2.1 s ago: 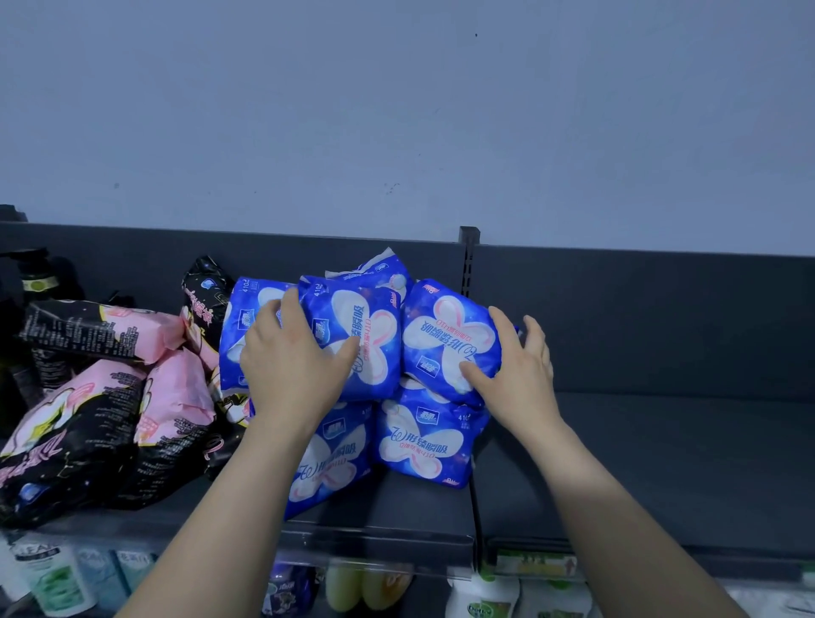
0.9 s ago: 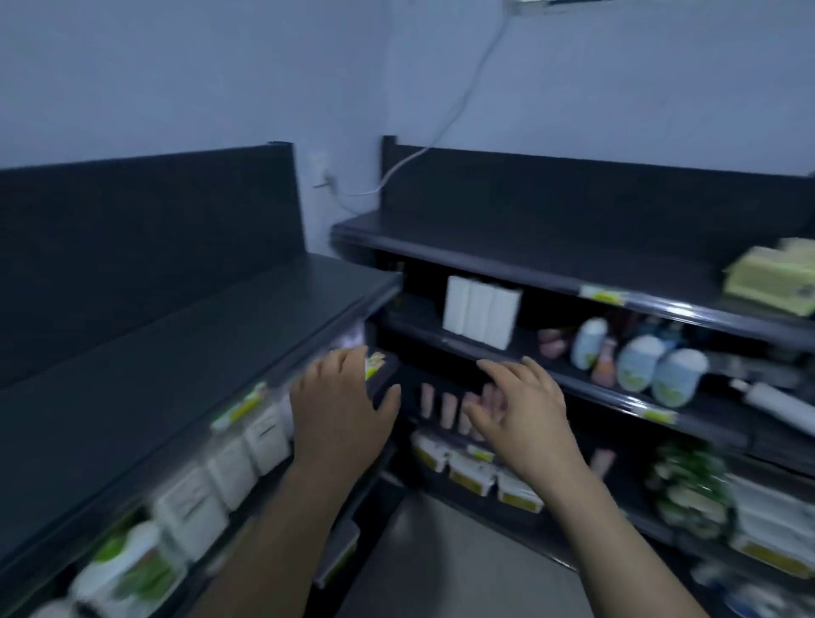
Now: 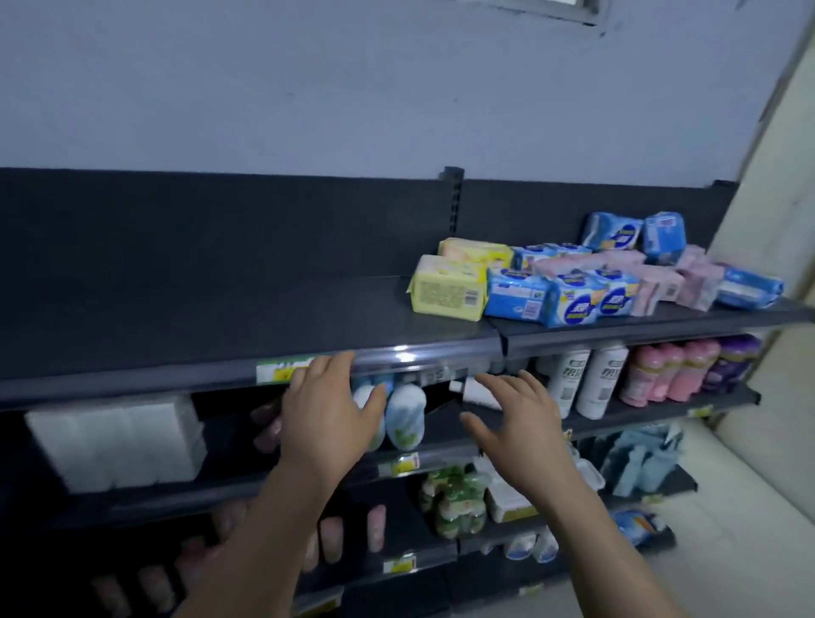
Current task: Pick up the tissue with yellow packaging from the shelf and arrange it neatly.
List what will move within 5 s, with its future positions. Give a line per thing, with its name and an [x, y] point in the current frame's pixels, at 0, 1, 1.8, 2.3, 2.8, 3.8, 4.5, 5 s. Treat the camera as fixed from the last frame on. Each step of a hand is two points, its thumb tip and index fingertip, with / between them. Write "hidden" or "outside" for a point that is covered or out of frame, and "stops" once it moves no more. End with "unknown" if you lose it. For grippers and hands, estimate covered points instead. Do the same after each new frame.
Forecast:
yellow tissue pack: [448, 288] [451, 283] [386, 261] [273, 298] outside hidden hidden hidden
yellow tissue pack: [476, 254] [474, 243] [443, 255] [340, 266] outside hidden hidden hidden
left hand: [379, 377]/[352, 346] [460, 266]/[443, 269] [383, 257]/[337, 241] [268, 292]/[186, 274] unknown
right hand: [462, 409]/[475, 367] [489, 252]/[492, 234] [439, 262]/[439, 227] [332, 275]/[324, 227] outside unknown

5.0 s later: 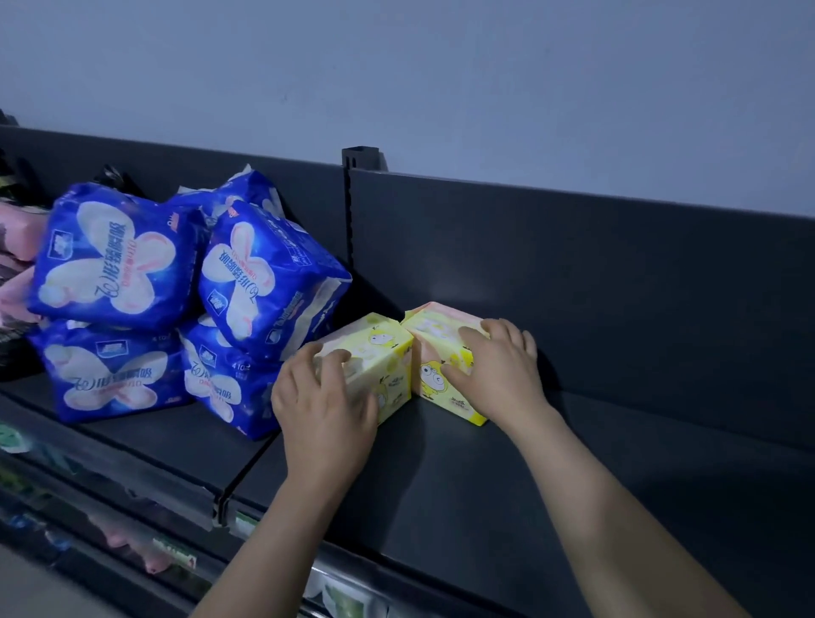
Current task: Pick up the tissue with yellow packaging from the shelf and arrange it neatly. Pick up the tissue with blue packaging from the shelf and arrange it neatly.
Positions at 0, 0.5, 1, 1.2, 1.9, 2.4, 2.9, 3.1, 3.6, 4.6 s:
yellow tissue pack: [367, 366] [351, 383] stops
left hand: [369, 398]/[345, 363] [547, 469]/[537, 437] unknown
right hand: [440, 360]/[460, 334] [596, 510]/[627, 465] unknown

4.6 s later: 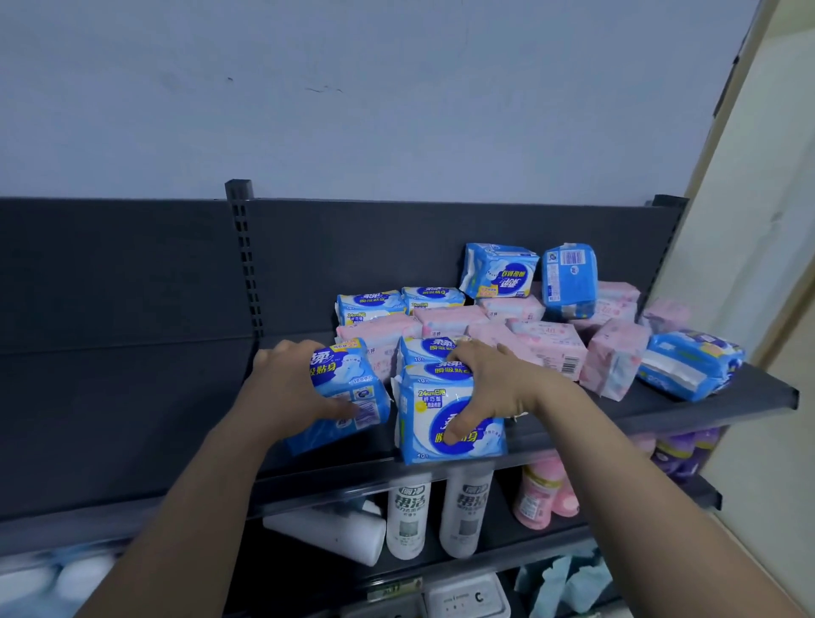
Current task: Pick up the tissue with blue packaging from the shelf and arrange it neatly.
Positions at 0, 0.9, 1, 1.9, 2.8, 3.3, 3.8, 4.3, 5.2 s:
light blue tissue pack: [339, 395] [325, 397] [321, 400] outside hidden hidden hidden hidden hidden
pair of light blue tissue packs: [446, 400] [440, 395] [434, 393] [74, 435] hidden hidden hidden hidden hidden
left hand: [359, 407]/[331, 350] [349, 407]/[316, 350] [346, 410]/[311, 353] outside unknown
right hand: [443, 436]/[446, 364] [436, 427]/[444, 354] [433, 431]/[441, 355] [74, 509]/[101, 390] unknown

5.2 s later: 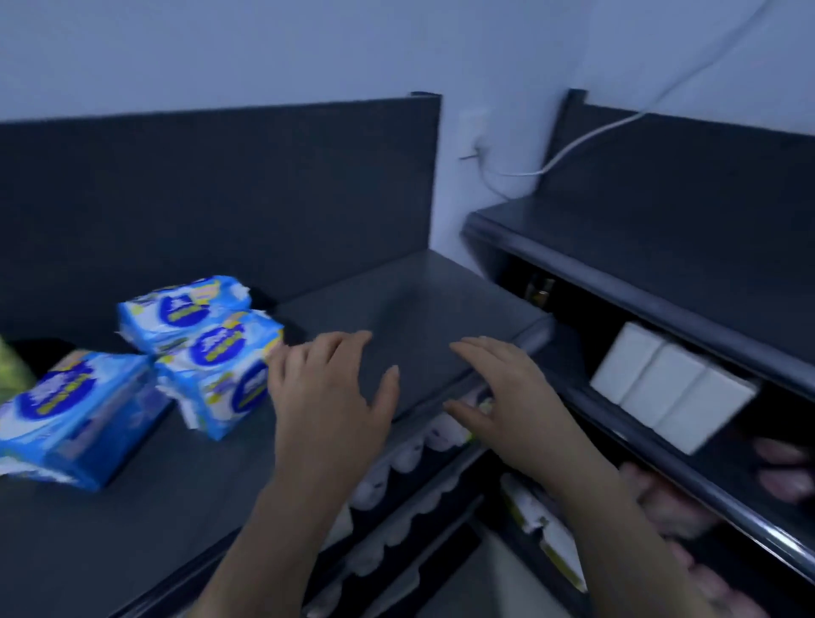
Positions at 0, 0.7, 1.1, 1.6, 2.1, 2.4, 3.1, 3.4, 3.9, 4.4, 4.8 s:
left hand: [388, 369]/[365, 346] outside outside unknown
right hand: [441, 400]/[449, 344] outside unknown

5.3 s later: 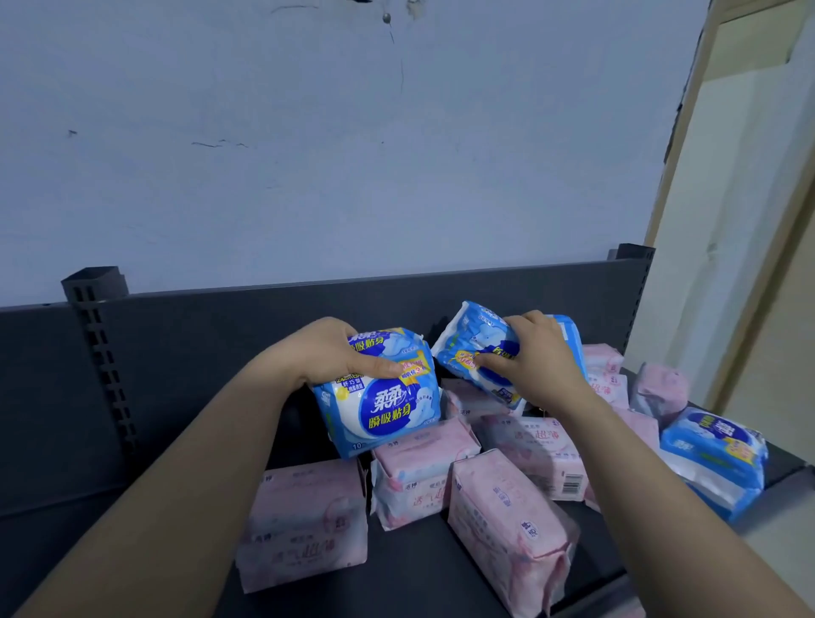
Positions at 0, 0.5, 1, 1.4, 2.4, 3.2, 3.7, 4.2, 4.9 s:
pair of light blue tissue packs: [379, 391] [415, 382] [409, 397] [204, 590] hidden hidden hidden hidden hidden
light blue tissue pack: [481, 353] [507, 368] [473, 358] [341, 398] hidden hidden hidden hidden hidden
left hand: [405, 374]/[381, 379] [440, 362]/[412, 365] [424, 369]/[395, 376] [243, 519]/[168, 538] unknown
right hand: [476, 353]/[497, 342] [505, 359]/[527, 353] [480, 358]/[490, 339] [353, 410]/[363, 380] unknown

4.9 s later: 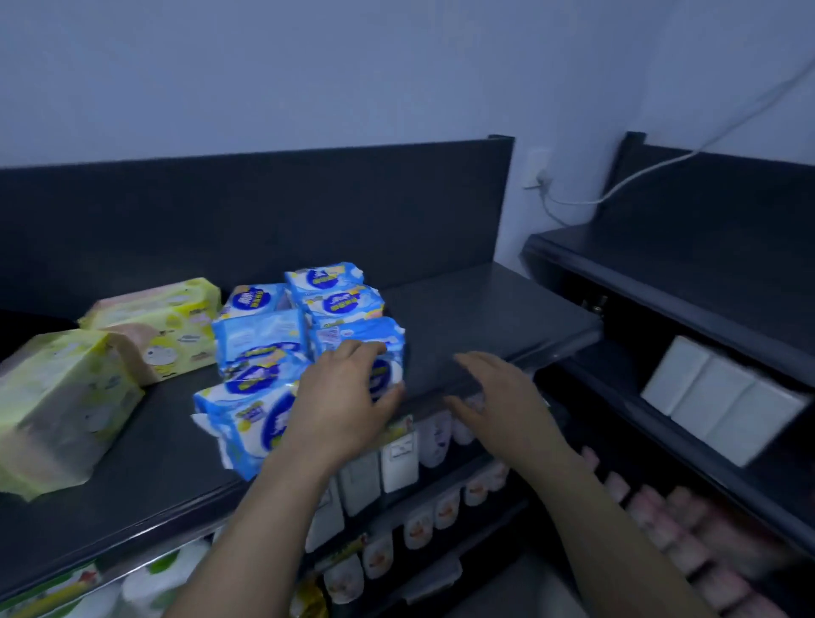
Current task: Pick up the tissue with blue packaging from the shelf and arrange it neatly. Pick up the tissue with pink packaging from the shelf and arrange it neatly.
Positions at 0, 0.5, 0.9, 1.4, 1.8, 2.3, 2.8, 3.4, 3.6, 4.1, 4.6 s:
left hand: [402, 383]/[383, 346] [802, 508]/[768, 439] outside unknown
right hand: [443, 399]/[451, 361] outside outside unknown

